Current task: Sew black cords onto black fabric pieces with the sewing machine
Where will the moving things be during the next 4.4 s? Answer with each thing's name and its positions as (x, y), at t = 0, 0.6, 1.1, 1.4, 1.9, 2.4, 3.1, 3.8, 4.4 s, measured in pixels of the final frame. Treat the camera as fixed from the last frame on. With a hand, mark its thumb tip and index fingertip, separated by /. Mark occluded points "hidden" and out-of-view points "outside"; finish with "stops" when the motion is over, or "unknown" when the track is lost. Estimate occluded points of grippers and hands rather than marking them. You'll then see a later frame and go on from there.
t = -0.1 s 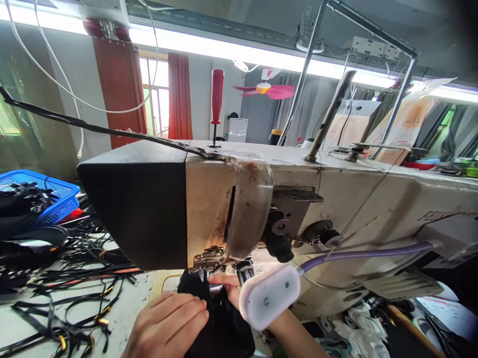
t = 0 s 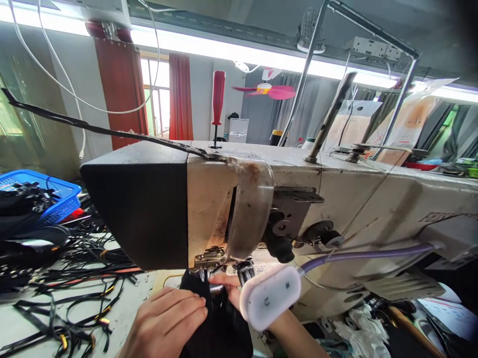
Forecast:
black fabric piece: (217, 323) (195, 330) (189, 320) (192, 316) (190, 315) (194, 330) (195, 323) (196, 323) (206, 317)
short black cord with buckle: hidden hidden hidden hidden (146, 262) (196, 295) (201, 292) (200, 292) (204, 284)
left hand: (195, 323)/(210, 314) (165, 280)/(174, 283) (148, 259)/(147, 254) unknown
right hand: (220, 289)/(218, 273) (225, 296)/(215, 290) (219, 297)/(213, 289) (223, 296)/(215, 287) (221, 297)/(213, 290) (223, 304)/(211, 303) (223, 310)/(206, 307) (226, 310)/(209, 308) (223, 309)/(210, 292)

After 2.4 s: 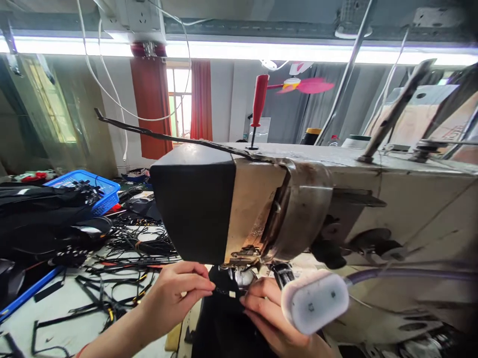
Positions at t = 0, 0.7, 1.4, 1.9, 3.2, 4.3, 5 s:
black fabric piece: (226, 326) (227, 319) (228, 320) (237, 315) (233, 309) (217, 327) (218, 327)
short black cord with buckle: (226, 292) (232, 290) (233, 290) (236, 283) hidden (181, 297) (181, 297)
black cord with gold tip: hidden hidden hidden hidden hidden (129, 292) (151, 270)
left hand: (210, 282)/(215, 289) (209, 283)/(224, 295) (216, 300)/(226, 300) (233, 318)/(236, 295) (214, 292)/(232, 291) (120, 293)/(131, 300) (142, 269)/(159, 262)
right hand: (253, 306)/(242, 302) (254, 312)/(237, 306) (257, 312)/(239, 308) (255, 311)/(240, 291) (243, 318)/(240, 280) (238, 309)/(236, 281) (237, 307)/(236, 281)

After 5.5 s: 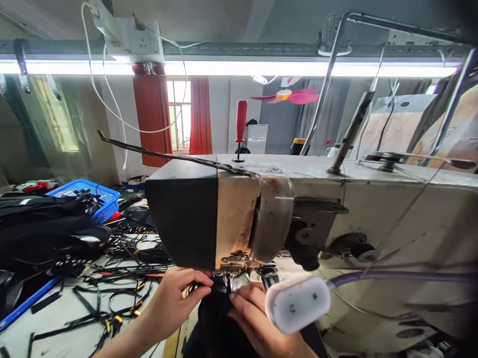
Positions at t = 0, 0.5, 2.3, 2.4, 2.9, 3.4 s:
black fabric piece: (215, 326) (216, 325) (212, 343) (212, 342) (206, 348) (206, 342)
black cord with gold tip: (218, 285) (214, 279) (179, 341) stops
black cord with gold tip: hidden hidden hidden hidden (107, 354) (144, 286)
left hand: (207, 283)/(211, 283) (218, 286)/(221, 282) (167, 279)/(171, 276) (126, 302)/(130, 302) outside (143, 289)/(146, 276)
right hand: (238, 310)/(232, 298) (241, 314)/(227, 304) (239, 307)/(230, 299) (238, 309)/(230, 301) (236, 313)/(232, 311) (233, 314)/(229, 310)

